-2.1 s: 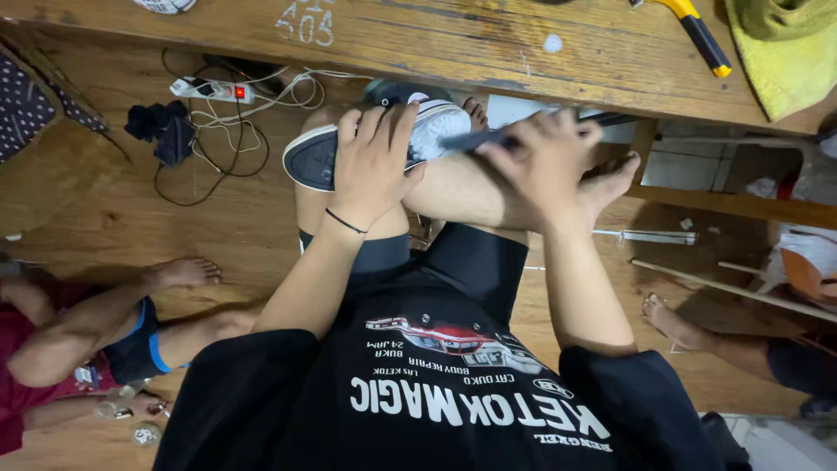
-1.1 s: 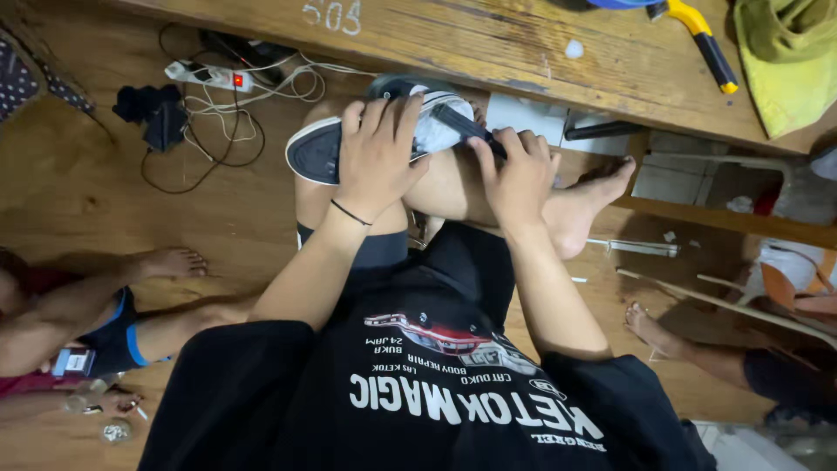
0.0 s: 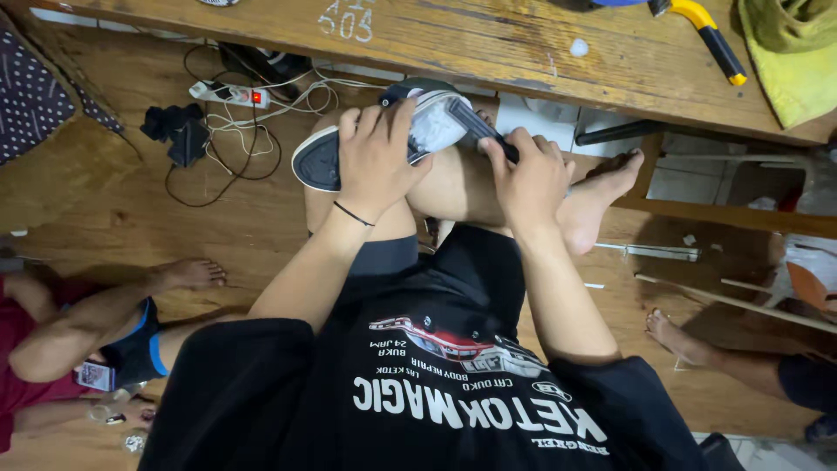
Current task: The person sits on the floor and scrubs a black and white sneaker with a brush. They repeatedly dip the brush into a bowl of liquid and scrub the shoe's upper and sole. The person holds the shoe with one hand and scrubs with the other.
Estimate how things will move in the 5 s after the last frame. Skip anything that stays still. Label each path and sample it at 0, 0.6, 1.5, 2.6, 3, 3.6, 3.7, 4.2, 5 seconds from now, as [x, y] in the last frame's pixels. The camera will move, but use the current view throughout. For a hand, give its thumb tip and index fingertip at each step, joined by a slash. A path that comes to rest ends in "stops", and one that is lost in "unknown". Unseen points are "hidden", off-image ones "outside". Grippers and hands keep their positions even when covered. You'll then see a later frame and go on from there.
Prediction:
dark scrubbing brush: [492, 135] [490, 134] [479, 146] [465, 141] [471, 143] [471, 139] [470, 139] [461, 154] [452, 153]
right hand: [483, 142]/[508, 144] [483, 144]/[507, 148] [476, 157]/[497, 156] [463, 150]/[483, 145] [467, 152]/[485, 148] [462, 143]/[485, 150] [461, 145]/[481, 147] [458, 162]/[479, 161] [442, 160]/[460, 156]

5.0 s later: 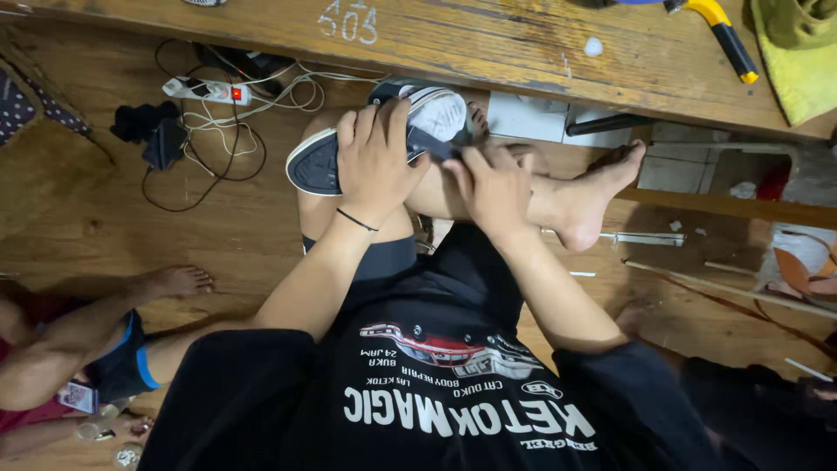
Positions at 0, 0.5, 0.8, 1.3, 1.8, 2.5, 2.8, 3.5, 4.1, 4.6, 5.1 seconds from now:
dark scrubbing brush: [456, 156] [448, 152] [467, 135] [474, 134] [481, 135] [482, 132] [471, 142] [482, 143] [475, 147] [468, 140] [471, 128]
right hand: [446, 163]/[464, 158] [437, 158]/[452, 155] [449, 143]/[468, 145] [461, 138]/[480, 140] [474, 141]/[494, 143] [476, 139]/[495, 140] [464, 149]/[482, 152] [477, 153]/[495, 156] [472, 152]/[489, 153] [460, 148]/[479, 148] [469, 137]/[478, 126]

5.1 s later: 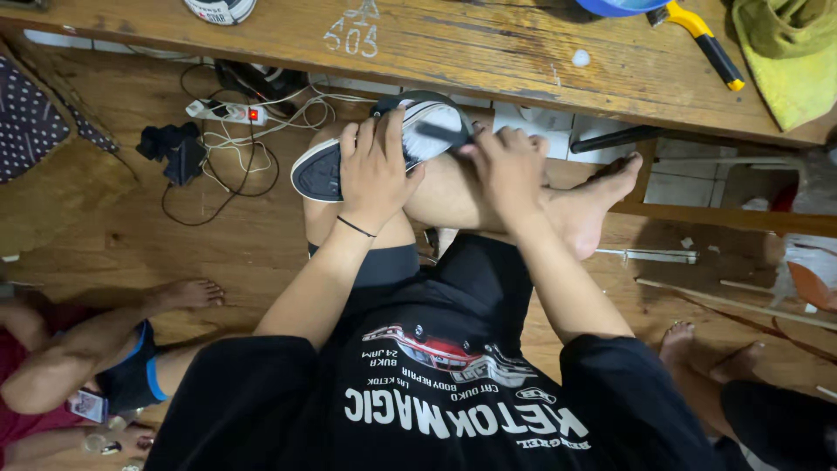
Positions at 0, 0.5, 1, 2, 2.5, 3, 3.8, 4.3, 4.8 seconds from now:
dark scrubbing brush: [471, 140] [462, 144] [467, 140] [481, 131] [475, 119] [488, 116] [470, 144] [509, 118] [486, 142]
right hand: [470, 148]/[477, 138] [458, 151]/[472, 147] [462, 145]/[475, 139] [479, 135]/[490, 127] [472, 124]/[482, 116] [485, 126]/[496, 117] [468, 151]/[477, 146] [509, 127]/[521, 122] [486, 146]/[496, 142]

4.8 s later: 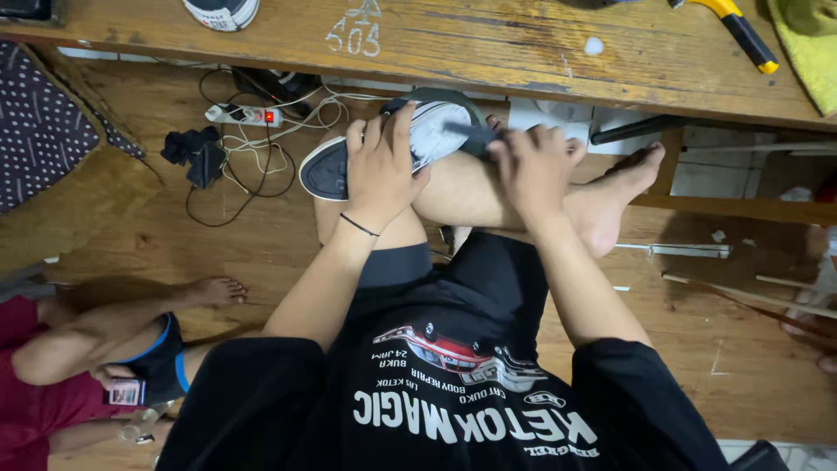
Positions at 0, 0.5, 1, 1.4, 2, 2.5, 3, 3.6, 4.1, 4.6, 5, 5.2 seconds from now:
dark scrubbing brush: [497, 137] [469, 147] [464, 156] [483, 132] [471, 142] [487, 126] [489, 128] [462, 153] [464, 147] [471, 138] [475, 129] [471, 136]
right hand: [496, 141]/[507, 137] [467, 153]/[473, 142] [462, 162]/[467, 152] [486, 138]/[495, 129] [466, 147]/[482, 145] [482, 126]/[494, 122] [488, 130]/[499, 120] [460, 159]/[470, 147] [460, 151]/[474, 139] [464, 146]/[483, 136] [470, 138]/[488, 132] [466, 142]/[481, 133]

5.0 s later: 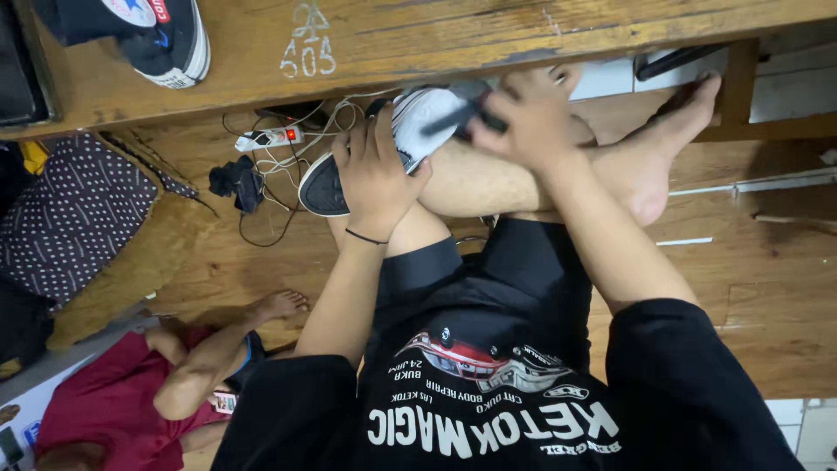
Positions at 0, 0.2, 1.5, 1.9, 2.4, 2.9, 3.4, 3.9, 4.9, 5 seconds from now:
black and white sneaker: [382, 149] [382, 150] [390, 194] [400, 187] [398, 172] [405, 167] stops
dark scrubbing brush: [473, 110] [469, 120] [501, 137] [518, 125] [505, 123] [514, 120] [515, 121] [497, 130] [502, 149] [521, 120]
left hand: [426, 152]/[387, 108] [429, 153]/[389, 109] [423, 208]/[396, 168] [433, 206]/[408, 166] [428, 192]/[408, 155] [435, 183]/[417, 143] [438, 184]/[418, 144] [435, 184]/[416, 144] stops
right hand: [470, 122]/[489, 110] [464, 128]/[479, 114] [496, 145]/[514, 125] [509, 131]/[525, 118] [498, 130]/[513, 110] [504, 131]/[519, 115] [504, 130]/[521, 123] [492, 142]/[502, 126] [498, 159]/[506, 145] [518, 131]/[530, 118]

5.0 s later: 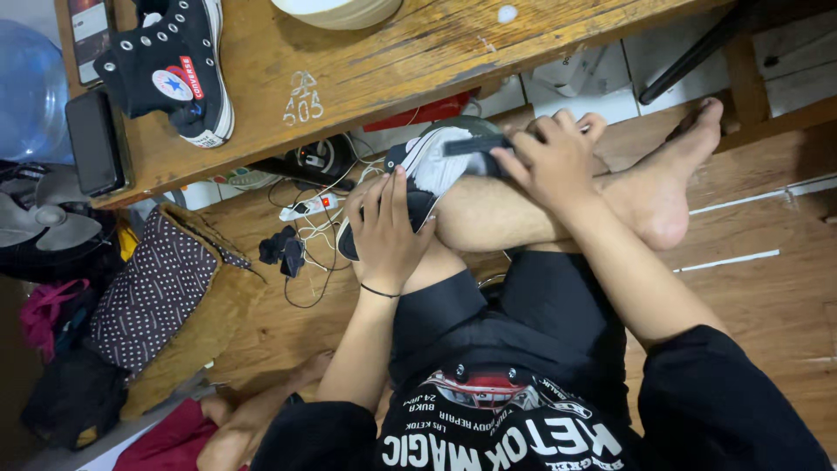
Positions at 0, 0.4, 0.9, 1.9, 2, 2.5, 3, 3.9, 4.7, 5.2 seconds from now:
dark scrubbing brush: [500, 140] [474, 151] [475, 152] [479, 147] [475, 153] [470, 162] [467, 153] [486, 132] [465, 164] [461, 159]
right hand: [498, 149]/[509, 138] [474, 158]/[488, 153] [470, 160]/[485, 144] [478, 153]/[491, 140] [474, 158]/[486, 142] [461, 170]/[472, 152] [459, 160]/[464, 142] [482, 137]/[502, 126] [456, 177]/[467, 159] [455, 169]/[467, 153]

